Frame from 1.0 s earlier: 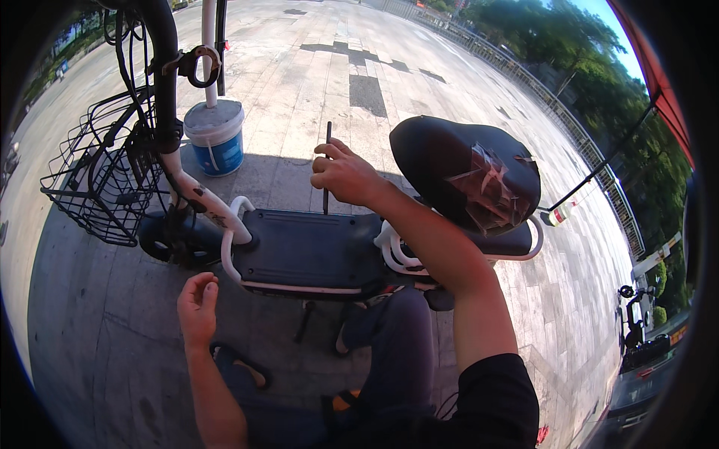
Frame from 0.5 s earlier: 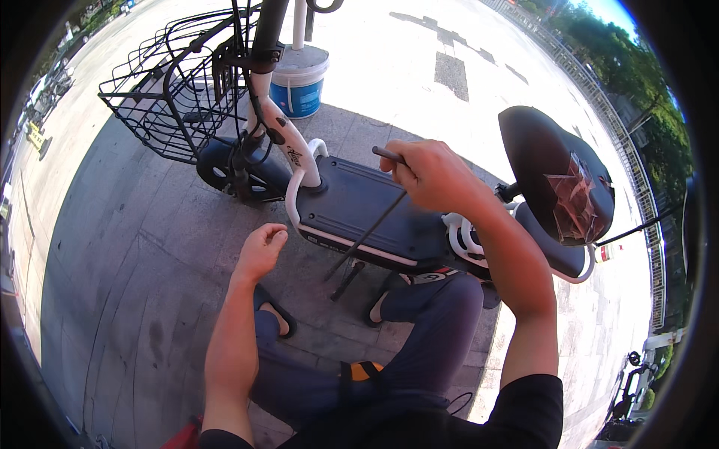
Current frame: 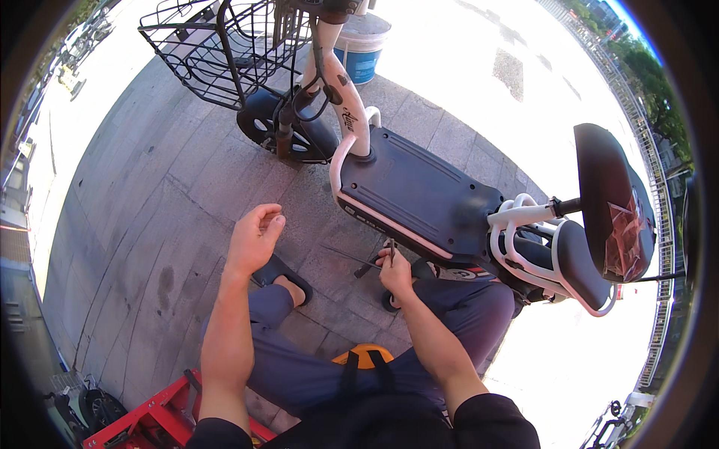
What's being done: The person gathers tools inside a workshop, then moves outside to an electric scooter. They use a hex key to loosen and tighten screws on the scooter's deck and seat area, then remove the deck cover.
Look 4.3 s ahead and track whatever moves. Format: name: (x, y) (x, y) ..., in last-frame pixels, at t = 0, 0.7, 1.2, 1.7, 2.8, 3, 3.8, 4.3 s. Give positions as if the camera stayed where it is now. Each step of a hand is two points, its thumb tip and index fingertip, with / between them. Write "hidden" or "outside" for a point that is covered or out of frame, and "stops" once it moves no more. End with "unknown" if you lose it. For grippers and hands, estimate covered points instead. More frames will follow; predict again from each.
black scooter deck cover: (418, 196) (418, 196) (418, 196) (421, 194) (427, 192) (422, 192) (439, 194) (461, 213)
left hand: (280, 219)/(277, 209) (292, 214)/(287, 201) (382, 206)/(378, 202) (366, 195)/(364, 203) (365, 200)/(366, 200) (367, 200)/(366, 199) (373, 202)/(377, 201) (390, 237)/(395, 234)
right hand: (387, 253)/(381, 252) (371, 304)/(369, 305) (478, 262)/(478, 262) (482, 253)/(481, 252) (491, 252)/(493, 251) (488, 252)/(487, 252) (506, 254)/(509, 251) (543, 261)/(543, 257)

